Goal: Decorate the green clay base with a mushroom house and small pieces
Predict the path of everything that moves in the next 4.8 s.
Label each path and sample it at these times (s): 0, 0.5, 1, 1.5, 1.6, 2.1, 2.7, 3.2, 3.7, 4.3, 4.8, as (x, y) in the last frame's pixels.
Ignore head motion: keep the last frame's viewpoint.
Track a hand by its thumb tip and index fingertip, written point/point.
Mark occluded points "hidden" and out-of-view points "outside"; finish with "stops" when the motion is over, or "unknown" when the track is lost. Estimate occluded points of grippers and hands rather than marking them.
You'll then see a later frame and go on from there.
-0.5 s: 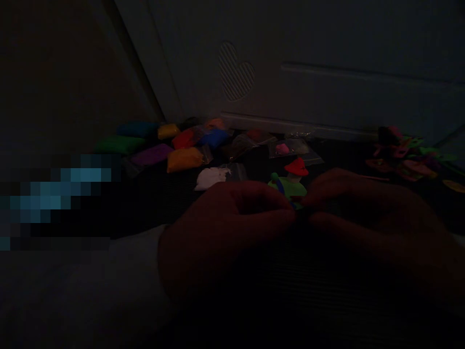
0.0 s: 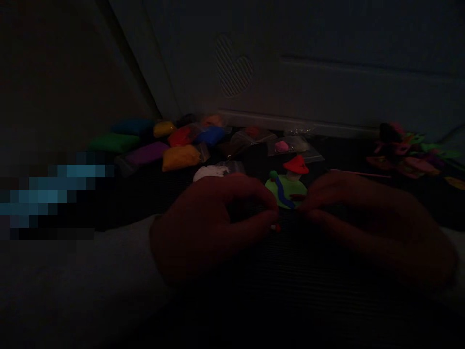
small red clay piece: (277, 228) (277, 227) (277, 227) (285, 226) (288, 227) (294, 224) (296, 223) (292, 215) (290, 211) (290, 211) (297, 222)
left hand: (276, 218)/(278, 216) (266, 234)/(279, 239) (266, 232)/(280, 236) (274, 233)/(282, 231) (278, 233)/(285, 232) (288, 232)/(290, 233) (286, 230)/(289, 230) (286, 222)/(287, 220) (287, 216)/(288, 213) (287, 217)/(287, 215) (283, 233)/(296, 231)
right hand: (310, 221)/(301, 215) (307, 228)/(297, 222) (308, 228)/(296, 221) (308, 227)/(298, 221) (308, 225)/(297, 218) (307, 225)/(297, 221) (305, 222)/(290, 212) (317, 241)/(296, 200) (318, 237)/(292, 203) (316, 237)/(289, 201) (326, 231)/(306, 196)

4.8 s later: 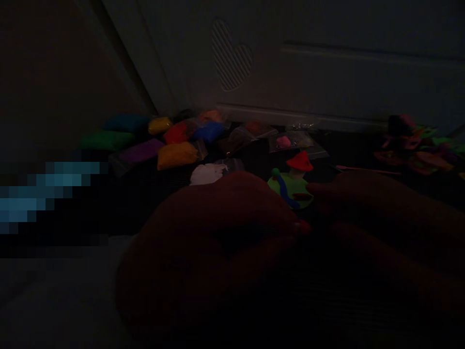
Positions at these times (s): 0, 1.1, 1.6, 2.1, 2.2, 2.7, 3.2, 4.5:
small red clay piece: (304, 227) hidden hidden (295, 218) (294, 220) (293, 226) (293, 220) (296, 220)
left hand: (289, 239)/(304, 237) (300, 236)/(300, 233) (301, 229)/(305, 226) (297, 225)/(287, 223) (297, 225)/(282, 222) (295, 229)/(296, 226) (296, 224)/(293, 222) (298, 223)/(291, 221)
right hand: (336, 236)/(314, 197) (329, 239)/(306, 229) (326, 230)/(308, 223) (334, 219)/(342, 212) (331, 214)/(338, 206) (320, 221)/(310, 217) (320, 221)/(316, 219) (324, 248)/(322, 237)

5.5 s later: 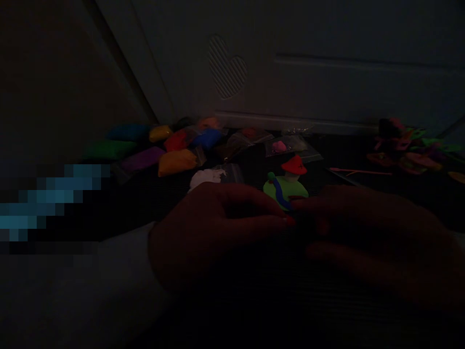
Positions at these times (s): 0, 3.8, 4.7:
right hand: (309, 250)/(293, 210) (364, 181)/(360, 170) (339, 227)/(324, 218)

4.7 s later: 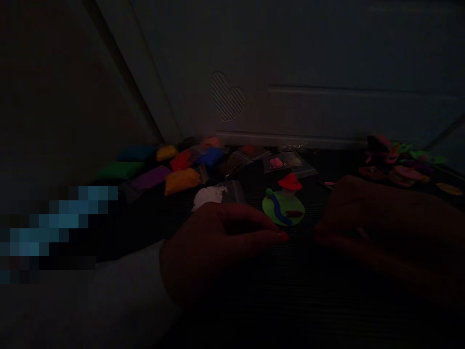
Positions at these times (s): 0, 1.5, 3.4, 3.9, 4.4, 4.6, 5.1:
small red clay piece: (284, 237) (292, 251) (297, 257) (297, 256) (286, 229) (285, 230) (284, 236)
left hand: (286, 237)/(280, 240) (293, 258)/(291, 255) (291, 265)/(297, 265) (291, 263)/(297, 263) (284, 231)/(282, 228) (284, 235)/(281, 229) (284, 244)/(278, 231)
right hand: (329, 242)/(316, 233) (302, 279)/(306, 237) (300, 272)/(304, 245) (300, 272)/(307, 248) (309, 264)/(302, 254) (310, 262)/(299, 255) (311, 255)/(300, 251)

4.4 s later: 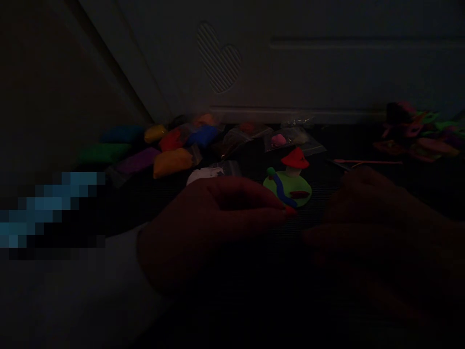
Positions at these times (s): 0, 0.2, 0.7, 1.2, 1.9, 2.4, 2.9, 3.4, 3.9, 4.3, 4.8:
small red clay piece: (290, 211) (289, 213) (288, 220) (285, 211) (291, 227) (279, 210) (269, 198) (281, 229) (275, 231) hidden hidden
left hand: (287, 214)/(285, 211) (288, 219)/(284, 212) (288, 228)/(281, 214) (286, 216)/(284, 212) (292, 230)/(293, 229) (273, 212)/(274, 209) (260, 203)/(264, 196) (272, 232)/(281, 229) (272, 232)/(279, 231) (271, 226)/(290, 230) (289, 235)/(312, 231)
right hand: (318, 251)/(310, 241) (319, 248)/(307, 241) (319, 240)/(307, 236) (318, 211)/(310, 199) (327, 207)/(321, 214) unknown

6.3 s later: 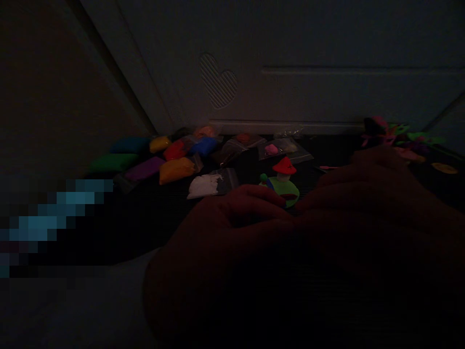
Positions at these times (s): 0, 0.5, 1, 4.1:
right hand: (315, 234)/(304, 223) (315, 229)/(306, 224) (309, 229)/(298, 224) (322, 245)/(304, 232)

